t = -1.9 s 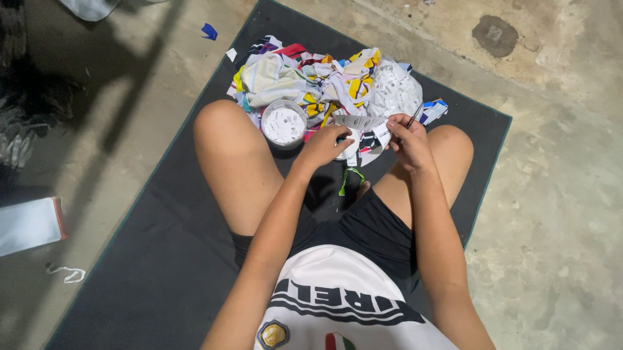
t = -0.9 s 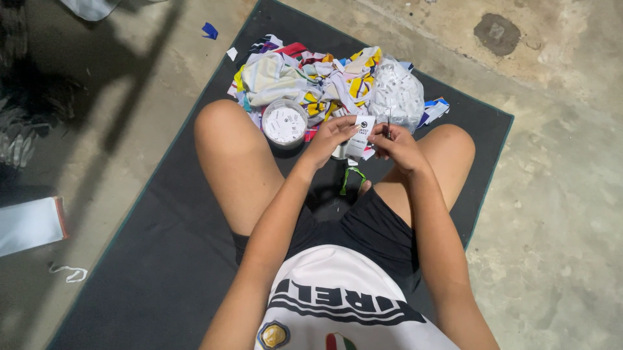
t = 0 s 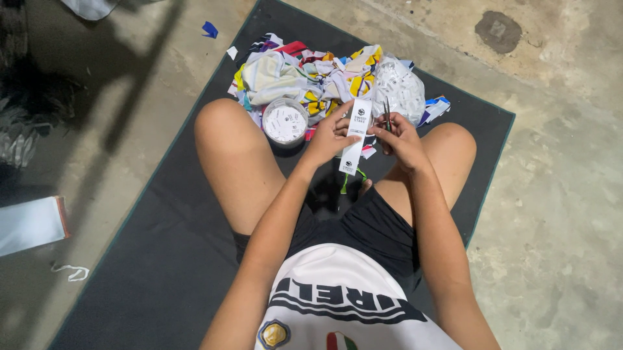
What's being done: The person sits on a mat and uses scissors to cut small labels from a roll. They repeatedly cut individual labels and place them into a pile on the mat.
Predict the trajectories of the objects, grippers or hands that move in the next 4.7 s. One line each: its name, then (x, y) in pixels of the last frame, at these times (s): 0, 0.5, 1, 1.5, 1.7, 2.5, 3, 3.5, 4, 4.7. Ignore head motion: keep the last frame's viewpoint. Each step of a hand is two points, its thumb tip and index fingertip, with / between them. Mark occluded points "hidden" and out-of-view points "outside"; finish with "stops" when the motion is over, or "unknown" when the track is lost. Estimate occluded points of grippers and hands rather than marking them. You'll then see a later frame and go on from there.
small black and red scissors: (387, 119) (378, 119) (379, 124) (375, 128) stops
white label ribbon on a roll: (356, 134) (345, 125) (354, 137) (358, 141) stops
left hand: (359, 140)/(353, 100) (348, 122)/(339, 90) (353, 137)/(356, 108) (360, 146)/(366, 112) stops
right hand: (374, 129)/(378, 121) (375, 128)/(372, 126) (376, 131)/(386, 132) (374, 135)/(384, 132) stops

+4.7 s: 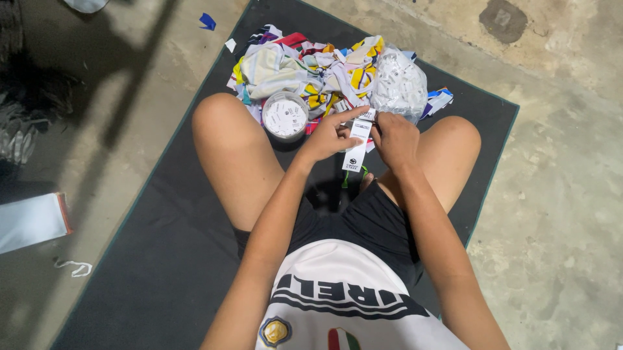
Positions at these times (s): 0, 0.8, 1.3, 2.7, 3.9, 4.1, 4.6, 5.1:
small black and red scissors: (373, 122) (374, 124) (372, 124) (419, 106) (418, 111) (415, 111) (416, 111) (408, 112)
white label ribbon on a roll: (358, 137) (359, 137) (365, 115) (376, 116) (382, 119) stops
white printed label: hidden hidden (356, 148) (305, 141) (275, 119) stops
left hand: (359, 142)/(365, 109) (360, 143)/(367, 110) (359, 143)/(365, 108) (306, 137)/(290, 124) (360, 154)/(363, 148) (369, 288)/(437, 256) (378, 281)/(445, 254) (406, 234)/(475, 242)
right hand: (370, 126)/(381, 128) (369, 125)/(380, 128) (371, 123)/(378, 127) (391, 110)/(395, 106) (391, 112)/(395, 108) (387, 114)/(391, 111) (388, 115)/(392, 110) (383, 114)/(386, 109)

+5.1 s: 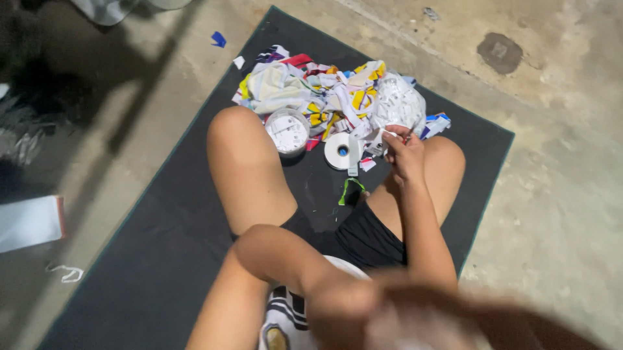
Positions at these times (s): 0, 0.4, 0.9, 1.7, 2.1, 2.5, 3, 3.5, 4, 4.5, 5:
small black and red scissors: (410, 133) (401, 127) (437, 43) (461, 49) (447, 69) (441, 82) (419, 87) (411, 93) (408, 94) stops
white label ribbon on a roll: (382, 139) (371, 131) (392, 87) (389, 78) (385, 87) (376, 97) (380, 103) (383, 110) stops
left hand: (405, 243)/(469, 255) (375, 136)/(366, 120) (396, 86)/(402, 25) (393, 58)/(383, 10) (401, 74)/(410, 43) (389, 91)/(400, 42) (391, 104)/(406, 54) (392, 111)/(411, 65) stops
right hand: (385, 134)/(389, 129) (378, 130)/(379, 126) (397, 62)/(400, 55) (406, 62)/(414, 50) (401, 77)/(407, 67) (417, 77)/(437, 92) (426, 97)/(429, 98) (417, 100)/(418, 100) (416, 102)/(418, 104) (415, 101)/(417, 104) (411, 99)/(415, 102)

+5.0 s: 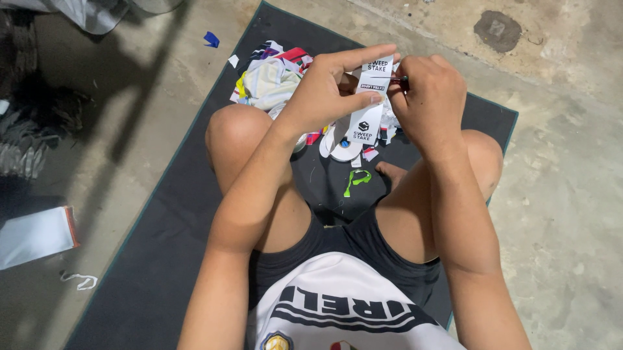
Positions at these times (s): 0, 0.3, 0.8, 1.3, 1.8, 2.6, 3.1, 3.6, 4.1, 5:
small black and red scissors: (395, 80) (395, 81) (395, 82) (395, 82) (395, 83) (395, 83) (394, 84) (435, 60) (441, 51) (439, 46)
white label ribbon on a roll: (370, 99) (370, 100) (370, 101) (370, 101) (372, 102) (373, 103) (380, 70) (376, 62) (387, 73) (383, 89)
white printed label: hidden hidden hidden hidden hidden hidden (371, 115) (366, 112) (357, 114) (290, 138)
left hand: (381, 97)/(395, 49) (381, 99)/(395, 50) (381, 99)/(395, 51) (382, 100)/(395, 51) (384, 99)/(396, 53) (385, 102)/(399, 54) (385, 103)/(399, 55) (379, 96)/(393, 44) (367, 104)/(380, 40) (283, 133)/(279, 134)
right hand: (401, 83)/(405, 86) (403, 85)/(406, 87) (404, 85)/(407, 88) (402, 85)/(406, 88) (403, 84)/(409, 90) (401, 86)/(408, 89) (394, 84)/(404, 88) (404, 56)/(428, 84) (398, 62)/(406, 74) (404, 54)/(416, 67)

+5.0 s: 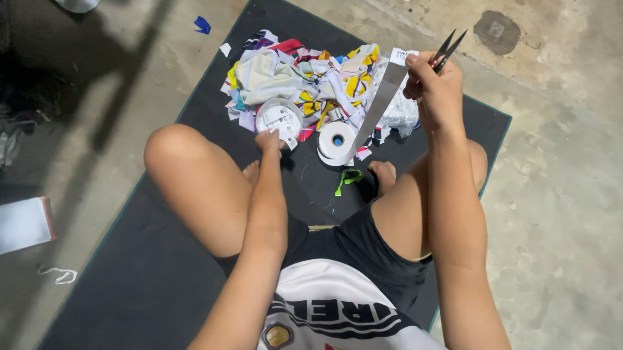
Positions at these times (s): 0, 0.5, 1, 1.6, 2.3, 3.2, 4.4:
small black and red scissors: (447, 52) (443, 46) (421, 45) (427, 48) (416, 32) (393, 56) (390, 56)
white label ribbon on a roll: (386, 92) (387, 80) (364, 68) (374, 72) (379, 61) (359, 46) (367, 64)
white printed label: (285, 133) (282, 118) (273, 106) (273, 109) hidden hidden hidden
left hand: (278, 128)/(274, 128) (274, 117)/(260, 109) (289, 111)/(276, 109) (302, 108)/(291, 104) (366, 35)/(371, 24) (357, 33)/(357, 3) (367, 66)/(381, 28)
right hand: (410, 58)/(421, 72) (410, 51)/(417, 62) (385, 50)/(389, 59) (394, 53)/(396, 59) (388, 38)/(392, 47) (371, 70)/(376, 71) (390, 52)/(399, 60)

